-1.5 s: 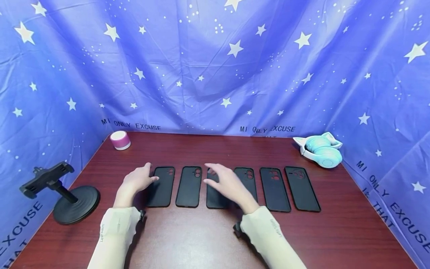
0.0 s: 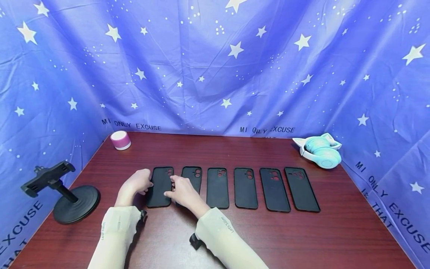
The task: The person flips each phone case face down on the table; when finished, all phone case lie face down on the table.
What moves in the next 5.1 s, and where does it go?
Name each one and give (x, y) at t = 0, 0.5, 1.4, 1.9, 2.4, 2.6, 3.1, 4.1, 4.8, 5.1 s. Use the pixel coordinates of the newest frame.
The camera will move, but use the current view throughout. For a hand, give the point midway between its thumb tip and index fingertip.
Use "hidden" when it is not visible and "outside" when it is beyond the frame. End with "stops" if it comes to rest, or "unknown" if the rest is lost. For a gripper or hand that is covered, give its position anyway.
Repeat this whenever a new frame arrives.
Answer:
left hand: (151, 186) (151, 180) (154, 174) (159, 174) (162, 178) (162, 179) (161, 180) (158, 180) (177, 172) (181, 178)
right hand: (170, 186) (166, 184) (162, 181) (162, 179) (166, 178) (168, 178) (175, 180) (172, 180) (196, 175) (198, 178)

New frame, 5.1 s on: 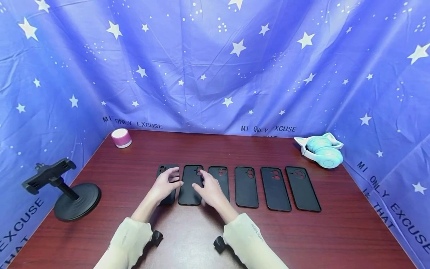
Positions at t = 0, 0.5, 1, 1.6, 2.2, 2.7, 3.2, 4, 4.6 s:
left hand: (182, 176) (186, 179) (186, 179) (184, 180) (189, 175) (193, 176) (193, 180) (189, 182) (186, 181)

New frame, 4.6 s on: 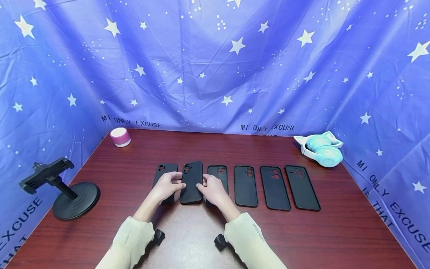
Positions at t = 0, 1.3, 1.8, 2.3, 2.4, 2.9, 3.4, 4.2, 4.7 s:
left hand: (185, 180) (190, 174) (207, 174) (214, 178) (214, 177) (214, 175) (214, 174) (212, 174) (216, 173)
right hand: (202, 180) (207, 174) (220, 171) (228, 175) (228, 176) (228, 175) (227, 176) (226, 175) (223, 174)

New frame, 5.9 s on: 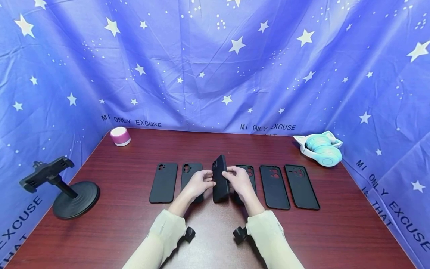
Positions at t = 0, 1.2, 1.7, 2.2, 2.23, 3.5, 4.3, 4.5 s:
left hand: (217, 178) (215, 176) (216, 177) (222, 172) (223, 172) (241, 176) stops
right hand: (226, 172) (228, 181) (229, 179) (238, 171) (239, 171) (256, 177) stops

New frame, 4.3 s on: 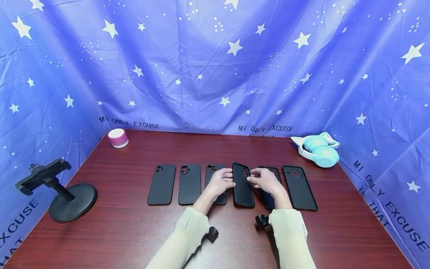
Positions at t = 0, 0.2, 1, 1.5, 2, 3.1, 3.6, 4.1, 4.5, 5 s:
left hand: (238, 177) (238, 177) (240, 172) (242, 173) (241, 178) (240, 178) (240, 179) (240, 178) (249, 174) (263, 182)
right hand: (252, 176) (252, 176) (247, 172) (245, 173) (249, 172) (255, 178) (254, 181) (254, 180) (262, 174) (279, 175)

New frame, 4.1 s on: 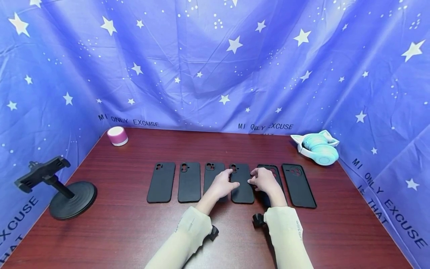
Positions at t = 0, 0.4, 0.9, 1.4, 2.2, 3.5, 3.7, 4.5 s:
left hand: (240, 176) (249, 173) (263, 180) (267, 184) (265, 179) (263, 176) (264, 175) (268, 176)
right hand: (253, 178) (262, 172) (278, 174) (281, 178) (281, 177) (274, 175) (274, 173) (268, 173)

